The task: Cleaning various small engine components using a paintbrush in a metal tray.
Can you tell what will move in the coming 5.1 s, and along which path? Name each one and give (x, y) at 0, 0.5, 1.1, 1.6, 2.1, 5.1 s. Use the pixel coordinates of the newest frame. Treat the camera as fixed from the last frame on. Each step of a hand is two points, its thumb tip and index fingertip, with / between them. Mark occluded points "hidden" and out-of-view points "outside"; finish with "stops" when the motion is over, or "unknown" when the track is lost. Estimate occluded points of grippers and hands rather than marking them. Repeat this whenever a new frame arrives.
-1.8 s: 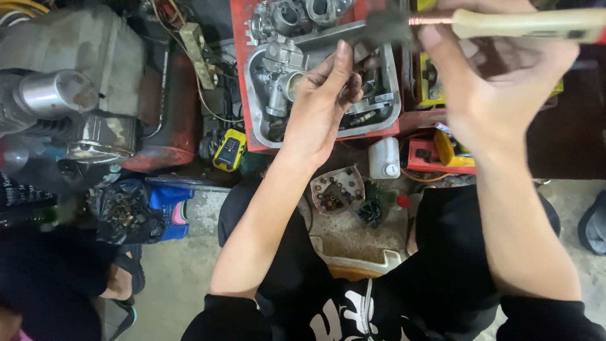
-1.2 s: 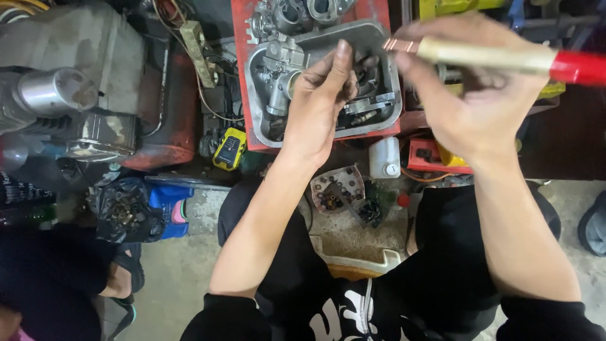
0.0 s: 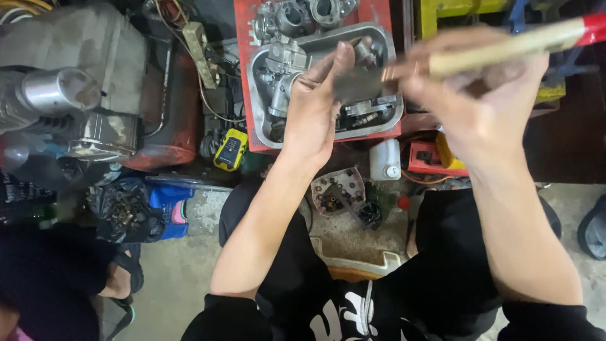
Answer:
paintbrush with red-tipped wooden handle: (469, 57) (464, 55) (513, 22) (504, 31) (527, 14) hidden
left hand: (343, 57)/(365, 56) (345, 57)/(363, 66) (345, 54)/(366, 63) (339, 54)/(359, 45) (344, 53)/(357, 21) (324, 194)/(325, 185)
right hand: (408, 76)/(432, 45) (401, 76)/(420, 51) (442, 20)/(502, 2) (453, 51)/(461, 23) (486, 29)/(518, 0) unknown

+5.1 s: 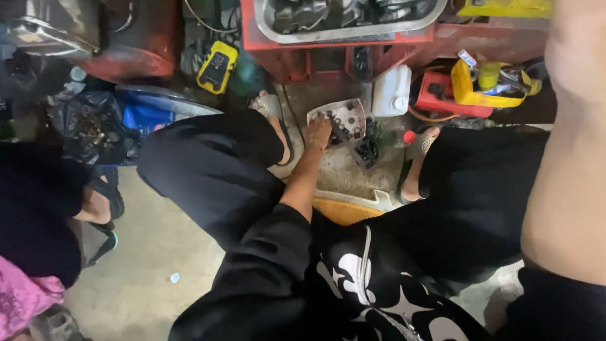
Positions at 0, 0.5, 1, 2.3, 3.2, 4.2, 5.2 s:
left hand: (323, 131)/(325, 121) (315, 140)/(321, 122) (325, 136)/(323, 124) outside outside outside outside

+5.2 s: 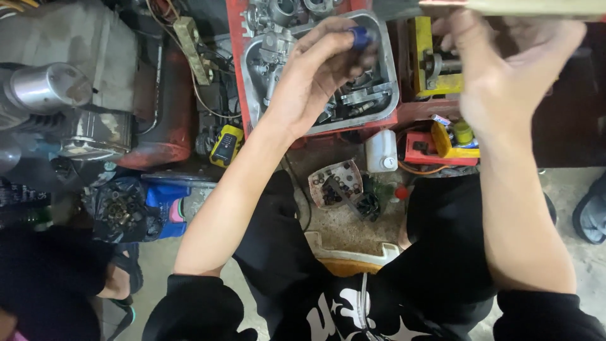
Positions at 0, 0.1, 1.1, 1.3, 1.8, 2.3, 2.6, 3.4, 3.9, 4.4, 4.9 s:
paintbrush with red-tipped wooden handle: (507, 7) (512, 6) (532, 10) (495, 28) (504, 20) (486, 30) (482, 35) (514, 16) (487, 29) hidden hidden
small blue roller weight: (359, 38) (357, 37) (365, 26) (365, 30) (365, 40) (360, 41) (361, 39) (366, 34) (362, 44) (359, 56) hidden
left hand: (346, 42)/(360, 29) (344, 42)/(350, 35) (360, 48)/(362, 7) (364, 55)/(365, 12) (370, 64)/(364, 26) (369, 63)/(357, 29) (376, 73)/(348, 9) (360, 49)/(363, 19) (353, 44)/(368, 21) (346, 55)/(358, 38) (338, 198)/(338, 195)
right hand: (461, 16)/(521, 5) (464, 15)/outside (467, 7)/(540, 7) (451, 32)/(481, 7) (456, 17)/outside (441, 39)/(454, 14) (435, 43)/(451, 19) (468, 18)/(539, 1) (444, 29)/(487, 6) (501, 6)/(487, 23) (469, 45)/(467, 72)

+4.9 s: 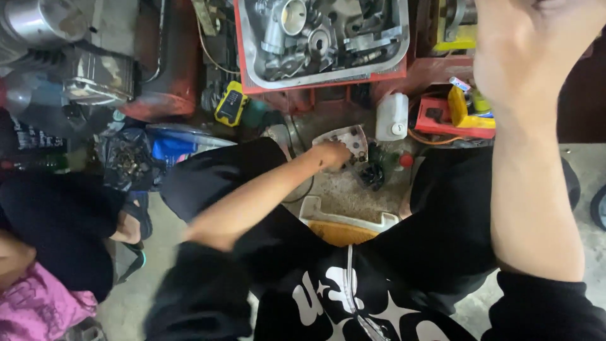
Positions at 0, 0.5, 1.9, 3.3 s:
paintbrush with red-tipped wooden handle: hidden hidden (423, 98) (497, 50)
gray metal engine plate: (284, 64) (284, 64) hidden outside
left hand: (340, 165)/(340, 162) (327, 166)/(321, 161) (278, 80)/(282, 55) outside
right hand: outside/(485, 3) outside/(488, 16) (399, 86)/(395, 64) (459, 47)/(464, 19)

